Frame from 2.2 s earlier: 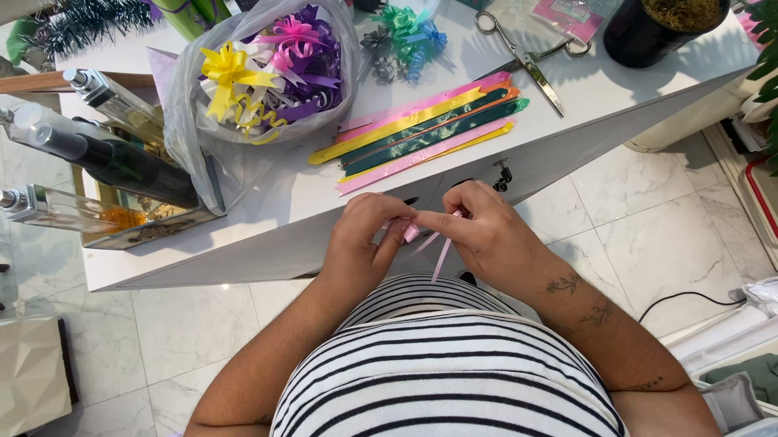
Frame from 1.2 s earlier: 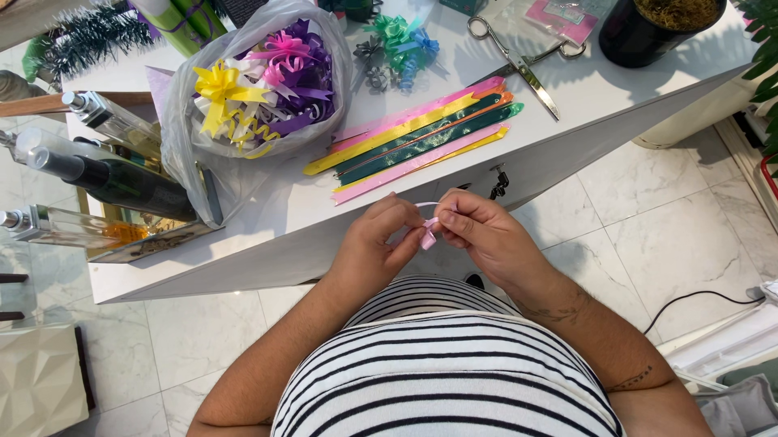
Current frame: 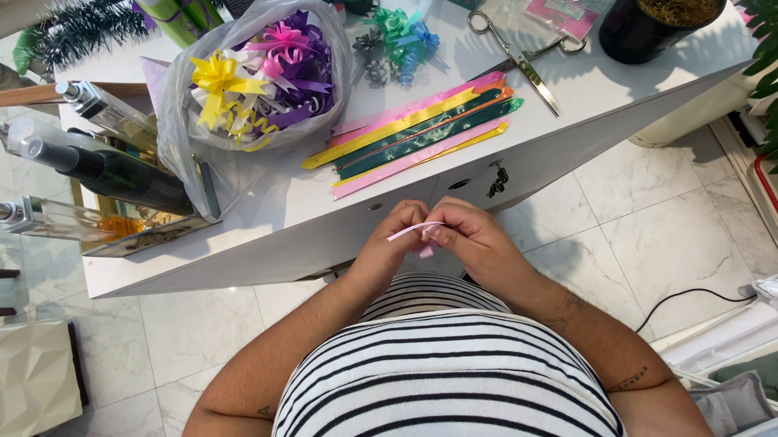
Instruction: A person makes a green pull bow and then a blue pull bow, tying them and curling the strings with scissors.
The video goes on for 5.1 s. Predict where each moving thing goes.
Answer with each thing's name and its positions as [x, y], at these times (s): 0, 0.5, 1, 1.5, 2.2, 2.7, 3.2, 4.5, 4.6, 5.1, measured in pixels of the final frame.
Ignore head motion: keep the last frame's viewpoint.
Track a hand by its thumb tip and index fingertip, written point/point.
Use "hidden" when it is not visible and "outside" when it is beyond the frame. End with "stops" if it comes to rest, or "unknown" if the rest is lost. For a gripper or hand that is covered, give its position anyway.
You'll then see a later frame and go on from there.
light pink pull bow: [427, 243] [425, 238] [426, 243] [429, 253] [433, 244] [424, 240] [432, 234] [437, 253] [447, 256] [463, 217]
left hand: [424, 242]/[416, 243] [421, 238]/[421, 230] [419, 237]/[420, 232] [428, 247]/[422, 250] [433, 239]/[427, 240] [420, 215]/[416, 226] [418, 209]/[415, 224] [441, 229]/[436, 237] [422, 223]/[427, 226] [463, 232]/[448, 217]
right hand: [425, 225]/[425, 247] [446, 218]/[440, 231] [453, 221]/[446, 234] [447, 217]/[443, 234] [437, 241]/[439, 193] [425, 253]/[421, 253] [444, 253]/[441, 255] [448, 258]/[453, 263] [454, 240]/[457, 246] [485, 198]/[488, 196]

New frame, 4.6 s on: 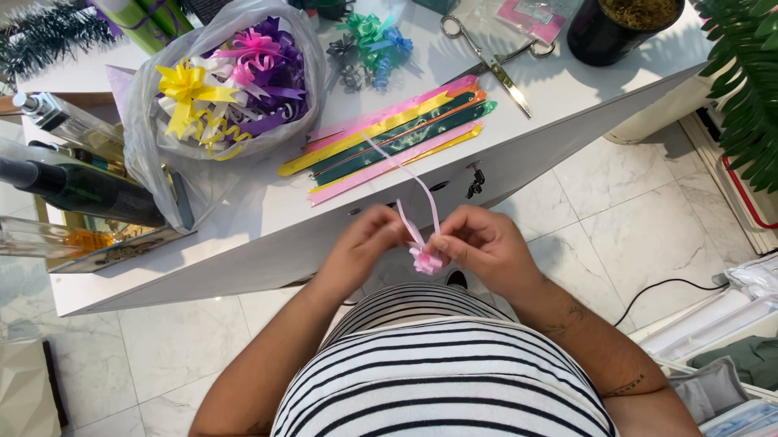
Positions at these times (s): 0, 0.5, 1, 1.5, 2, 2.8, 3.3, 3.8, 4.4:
light pink pull bow: [425, 257] [440, 218] [461, 223] [462, 243] [396, 235] [391, 210] [401, 208] [398, 193] [397, 193]
metal scissors: [494, 63] [494, 63] [494, 63] [494, 63] [494, 63] [492, 57] [508, 65] [500, 52] [513, 76]
left hand: [400, 225]/[406, 228] [441, 233]/[426, 218] [454, 233]/[442, 222] [460, 244]/[451, 233] [397, 237]/[392, 228] [394, 217]/[395, 211] [401, 213]/[403, 205] [396, 200]/[398, 191] [395, 197]/[398, 188]
right hand: [432, 241]/[435, 247] [460, 199]/[463, 196] [497, 212]/[502, 210] [487, 234]/[495, 229] [524, 158]/[524, 144] [500, 64]/[492, 32] [512, 86]/[527, 83] [507, 61]/[510, 36] [503, 89]/[518, 80]

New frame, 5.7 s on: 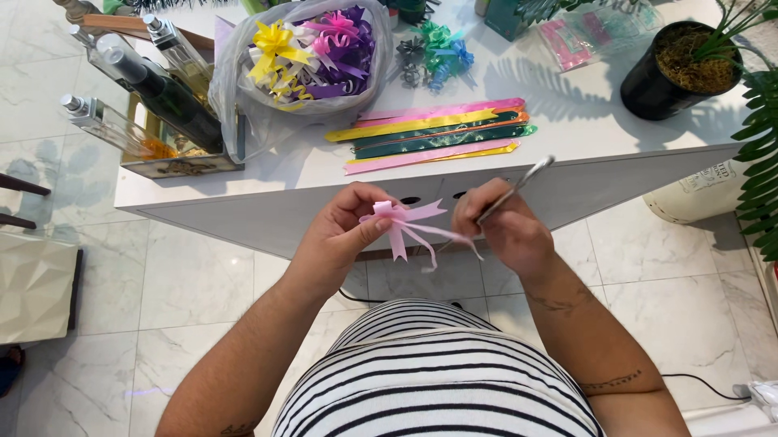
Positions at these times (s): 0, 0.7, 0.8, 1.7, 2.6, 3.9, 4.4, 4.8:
light pink pull bow: [390, 214] [399, 234] [400, 234] [399, 225] [346, 207] [384, 226] [293, 166] [339, 194]
metal scissors: [504, 198] [448, 222] [444, 222] [450, 236] [502, 248] [427, 235] [544, 276] [528, 225]
left hand: [389, 218]/[390, 198] [406, 239]/[396, 219] [406, 240]/[396, 221] [399, 224]/[393, 215] [349, 215]/[337, 199] [389, 231]/[382, 220] [293, 166]/[281, 160] [343, 190]/[343, 180]
right hand: [487, 223]/[468, 220] [445, 260]/[430, 224] [429, 247]/[433, 225] [439, 258]/[443, 255] [482, 267]/[481, 246] [409, 253]/[420, 250] [590, 290]/[539, 291] [564, 200]/[523, 210]

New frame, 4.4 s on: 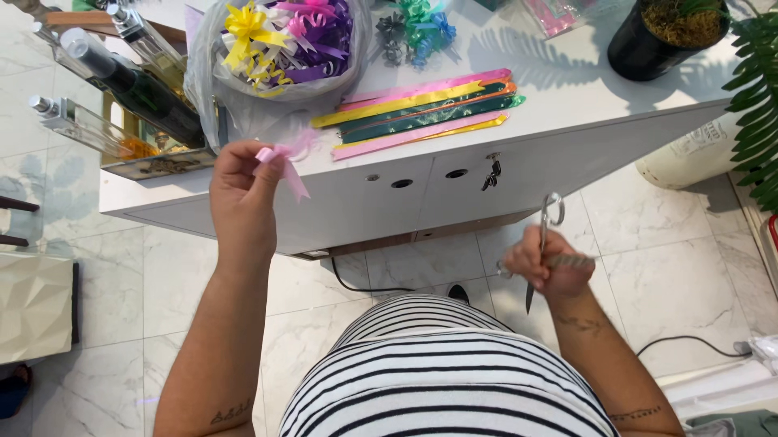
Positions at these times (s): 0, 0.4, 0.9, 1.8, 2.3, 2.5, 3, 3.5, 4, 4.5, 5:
light pink pull bow: [277, 155] [327, 179] [382, 94] outside [447, 3] stops
metal scissors: [541, 246] [521, 197] [542, 152] [545, 72] [548, 67] [543, 72] [549, 63] stops
yellow pull bow: [399, 104] [399, 104] [399, 104] [399, 104] [399, 104] [399, 104] [399, 104] [396, 91] [422, 134] [340, 170] [260, 210]
left hand: [277, 155]/[264, 150] [330, 175]/[329, 165] [371, 107]/[363, 130] outside [424, 63]/[433, 51] [413, 130]/[416, 121] [410, 150]/[408, 138] [447, 106]/[460, 73] [415, 136]/[421, 121] [337, 175]/[339, 158] [259, 216]/[263, 206]
right hand: [588, 256]/[537, 263] [556, 169]/[515, 183] [533, 149]/[531, 149] [540, 64]/[540, 56] [532, 74]/[544, 37] [528, 82]/[536, 43] [467, 104]/[462, 93] [473, 98]/[468, 97] [437, 133]/[439, 97] [352, 163]/[343, 160] [249, 209]/[247, 204]

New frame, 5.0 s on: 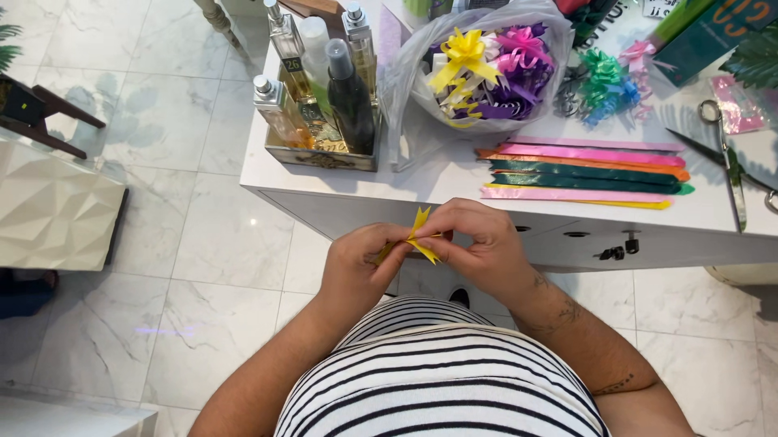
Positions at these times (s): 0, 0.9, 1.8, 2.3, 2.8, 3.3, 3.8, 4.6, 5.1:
yellow pull bow: [416, 237] [457, 259] [477, 300] [499, 321] [524, 304] [536, 315] [664, 336] [730, 342] [688, 312]
left hand: [410, 242]/[418, 233] [456, 257]/[451, 253] [455, 290]/[452, 282] [474, 302]/[468, 298] [494, 293]/[487, 287] [503, 298]/[497, 296] [602, 305]/[604, 306] [652, 311]/[670, 312] [604, 300]/[592, 290]
right hand: [417, 239]/[417, 233] [462, 259]/[457, 253] [596, 203]/[591, 198] [591, 223]/[630, 181] [584, 271]/[599, 253] [504, 292]/[505, 289] [595, 278]/[594, 275] [633, 257]/[629, 255] [647, 279]/[647, 274]

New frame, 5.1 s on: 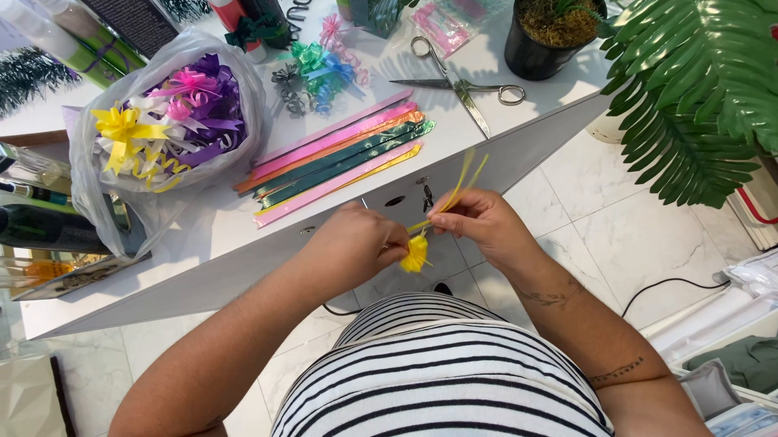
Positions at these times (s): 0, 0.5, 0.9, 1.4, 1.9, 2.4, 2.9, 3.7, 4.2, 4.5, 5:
yellow pull bow: [416, 252] [407, 219] [402, 226] [396, 225] [393, 230] [392, 220] [387, 225] [397, 215] [377, 222] [373, 219] [363, 234]
left hand: [410, 257]/[402, 252] [400, 231]/[396, 232] [398, 237]/[404, 242] [390, 231]/[400, 235] [383, 234]/[395, 237] [382, 247]/[395, 231] [379, 250]/[392, 232] [334, 269]/[339, 249] [386, 255]/[380, 240] [370, 241]/[377, 240] [365, 244]/[364, 233]
right hand: [433, 220]/[432, 215] [407, 249]/[397, 240] [418, 247]/[411, 239] [412, 247]/[405, 244] [415, 246]/[411, 247] [397, 253]/[404, 237] [387, 237]/[391, 236] [405, 224]/[410, 226] [376, 243]/[386, 247] [382, 232]/[387, 233] [376, 238]/[364, 233]

